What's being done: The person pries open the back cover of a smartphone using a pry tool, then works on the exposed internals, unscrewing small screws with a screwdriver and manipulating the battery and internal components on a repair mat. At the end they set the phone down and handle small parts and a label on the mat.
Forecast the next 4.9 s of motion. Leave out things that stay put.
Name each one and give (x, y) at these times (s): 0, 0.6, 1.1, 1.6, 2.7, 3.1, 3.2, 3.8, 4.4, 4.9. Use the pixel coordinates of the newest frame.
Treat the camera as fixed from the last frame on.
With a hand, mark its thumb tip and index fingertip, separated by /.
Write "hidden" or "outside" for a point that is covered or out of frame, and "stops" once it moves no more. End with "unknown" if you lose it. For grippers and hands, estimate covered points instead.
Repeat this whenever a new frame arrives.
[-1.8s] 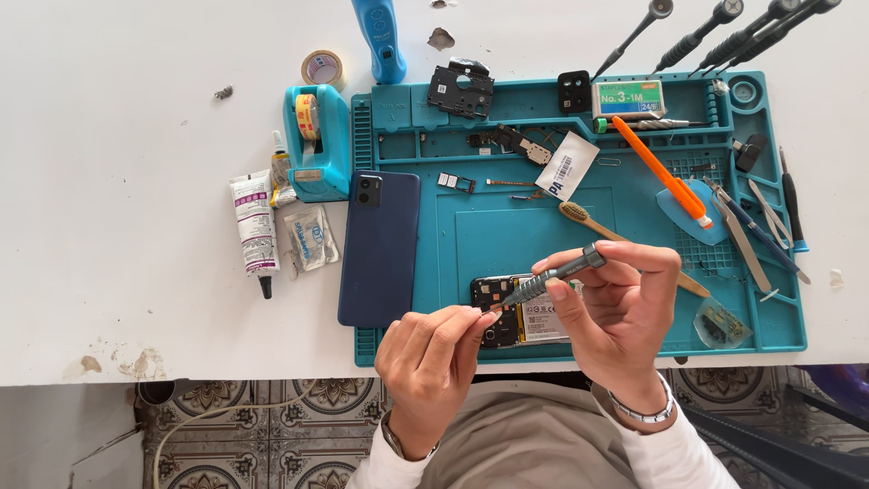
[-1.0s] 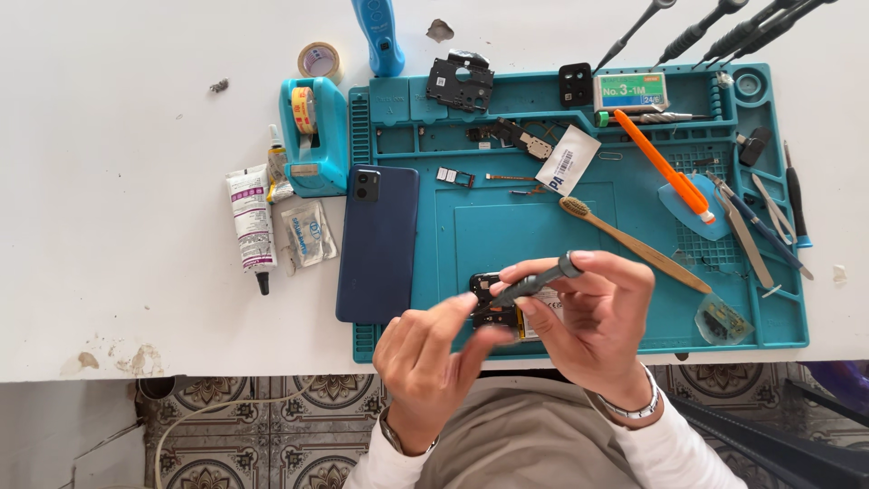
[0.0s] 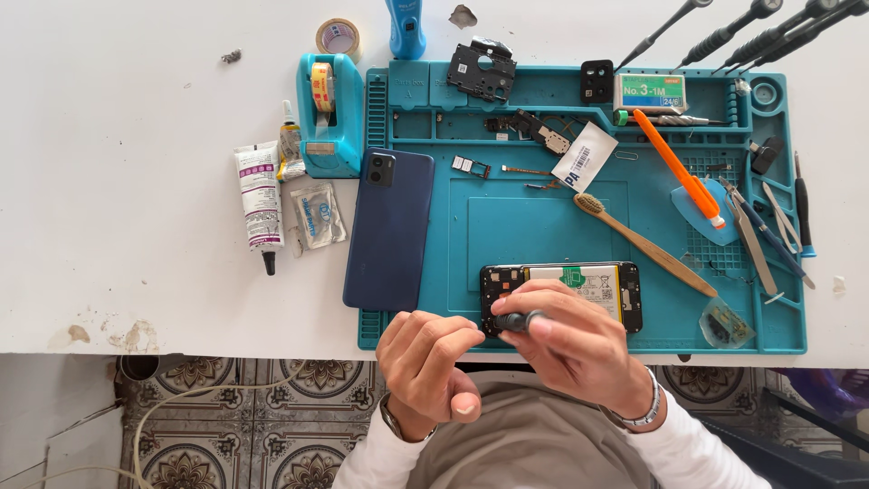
gray ribbed precision screwdriver: (516, 322) (501, 327) (506, 333) (483, 343) (461, 314) (533, 263) (549, 251) (634, 191) (689, 214) (689, 214)
dark blue phone back cover with black inside: (388, 230) (388, 230) (388, 230) (388, 230) (362, 208) (384, 201) (394, 203) (402, 212) (533, 299) (540, 287)
left hand: (467, 393)/(473, 329) (466, 388)/(469, 328) (467, 390)/(470, 329) (454, 380)/(459, 328) (398, 246)/(299, 208) (391, 239)/(354, 205) (398, 240)/(372, 210) (399, 243)/(390, 220) (514, 329)/(519, 300) (552, 318)/(551, 302)
right hand: (501, 343)/(530, 315) (497, 347)/(489, 334) (500, 343)/(494, 332) (480, 363)/(475, 359) (460, 329)/(449, 321) (589, 262)/(632, 252) (643, 230)/(670, 211) (642, 216)/(640, 190) (580, 290)/(585, 264) (576, 312)/(580, 296)

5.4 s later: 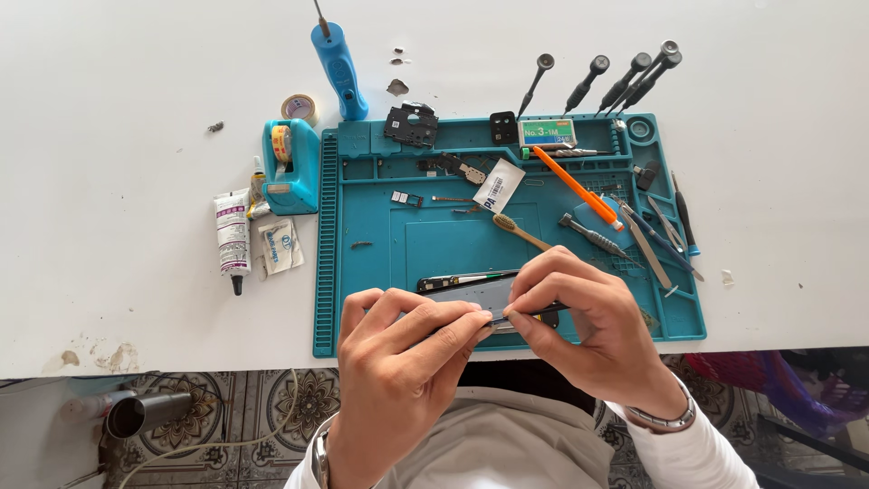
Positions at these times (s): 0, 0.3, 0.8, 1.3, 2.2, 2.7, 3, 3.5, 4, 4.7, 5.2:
dark blue phone back cover with black inside: (471, 302) (472, 302) (471, 302) (475, 310) (470, 316) (468, 311) (471, 319) (471, 318) (469, 323) (469, 329) (460, 321)
left hand: (485, 333)/(485, 316) (484, 334)/(484, 319) (475, 334)/(481, 316) (472, 330)/(471, 315) (463, 341)/(470, 325) (452, 336)/(470, 317) (455, 341)/(472, 324) (449, 337)/(469, 321) (448, 331)/(466, 316) (446, 337)/(464, 323) (439, 337)/(460, 321)
right hand: (515, 323)/(516, 318) (516, 324)/(520, 321) (513, 324)/(512, 319) (503, 330)/(500, 311) (503, 335)/(497, 323) (504, 331)/(498, 329) (504, 339)/(503, 340) (497, 335)/(492, 330) (495, 330)/(490, 328) (495, 340)/(488, 332) (499, 347)/(478, 331)

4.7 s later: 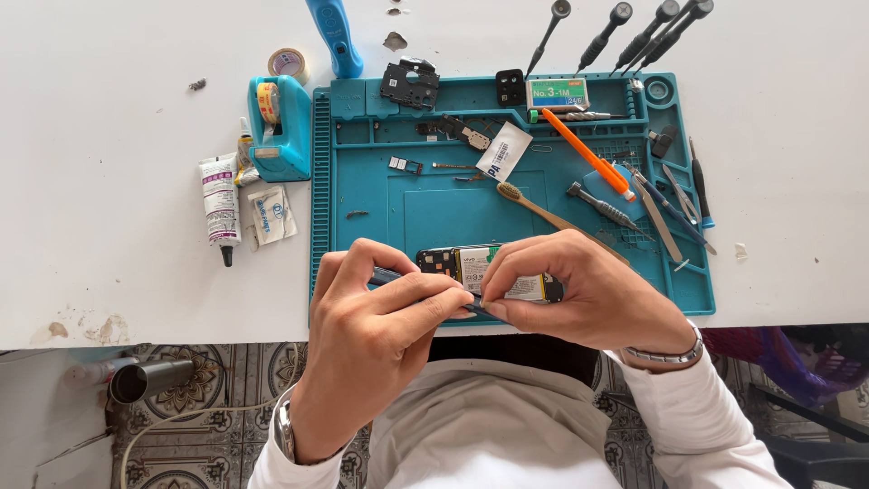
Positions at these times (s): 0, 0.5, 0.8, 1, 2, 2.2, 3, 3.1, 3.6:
dark blue phone back cover with black inside: (470, 302) (461, 294) (448, 280) (433, 272) (396, 258) (394, 250) (390, 263) stops
left hand: (445, 310)/(464, 295) (438, 310)/(461, 293) (437, 310)/(454, 287) (425, 313)/(446, 289) (426, 296)/(421, 278) (438, 292)/(424, 261) (392, 89)/(404, 56) (380, 84)/(393, 43) (388, 90)/(405, 52)
right hand: (497, 313)/(489, 305) (500, 320)/(479, 304) (488, 313)/(476, 300) (477, 311)/(465, 301) (496, 202)/(491, 177) (507, 168)/(502, 160) outside outside (681, 103)/(642, 112)

